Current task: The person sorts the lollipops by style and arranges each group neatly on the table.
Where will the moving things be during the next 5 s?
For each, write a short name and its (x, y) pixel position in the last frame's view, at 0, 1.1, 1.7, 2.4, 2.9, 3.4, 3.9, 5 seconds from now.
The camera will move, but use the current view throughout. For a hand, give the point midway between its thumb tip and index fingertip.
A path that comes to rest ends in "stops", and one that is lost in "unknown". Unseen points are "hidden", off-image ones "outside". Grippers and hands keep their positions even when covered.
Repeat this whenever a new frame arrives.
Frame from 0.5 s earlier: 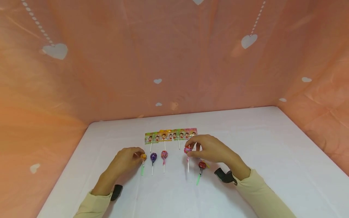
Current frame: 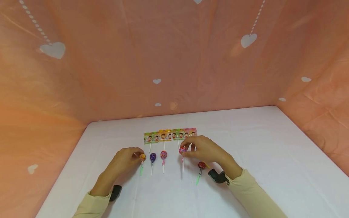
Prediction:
pink round lollipop: (183, 153) (174, 153) stops
right hand: (180, 153) (170, 152) (170, 154) (171, 153) (176, 149) (193, 148) (196, 153) (200, 152)

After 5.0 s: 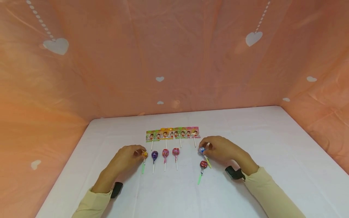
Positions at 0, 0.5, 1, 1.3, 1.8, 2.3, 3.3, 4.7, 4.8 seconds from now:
blue lollipop with yellow stick: (202, 152) (204, 147) (202, 147) (201, 148) (198, 149) (197, 149) (188, 150) (185, 152) (185, 152)
right hand: (201, 151) (202, 146) (200, 146) (198, 147) (196, 148) (195, 149) (185, 150) (182, 151) (182, 151)

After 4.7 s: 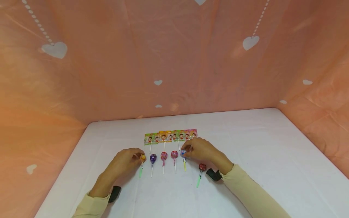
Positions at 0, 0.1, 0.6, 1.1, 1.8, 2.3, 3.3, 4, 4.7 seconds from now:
right hand: (180, 154) (180, 154) (180, 155) (181, 154) (187, 153) (198, 158) (200, 169) stops

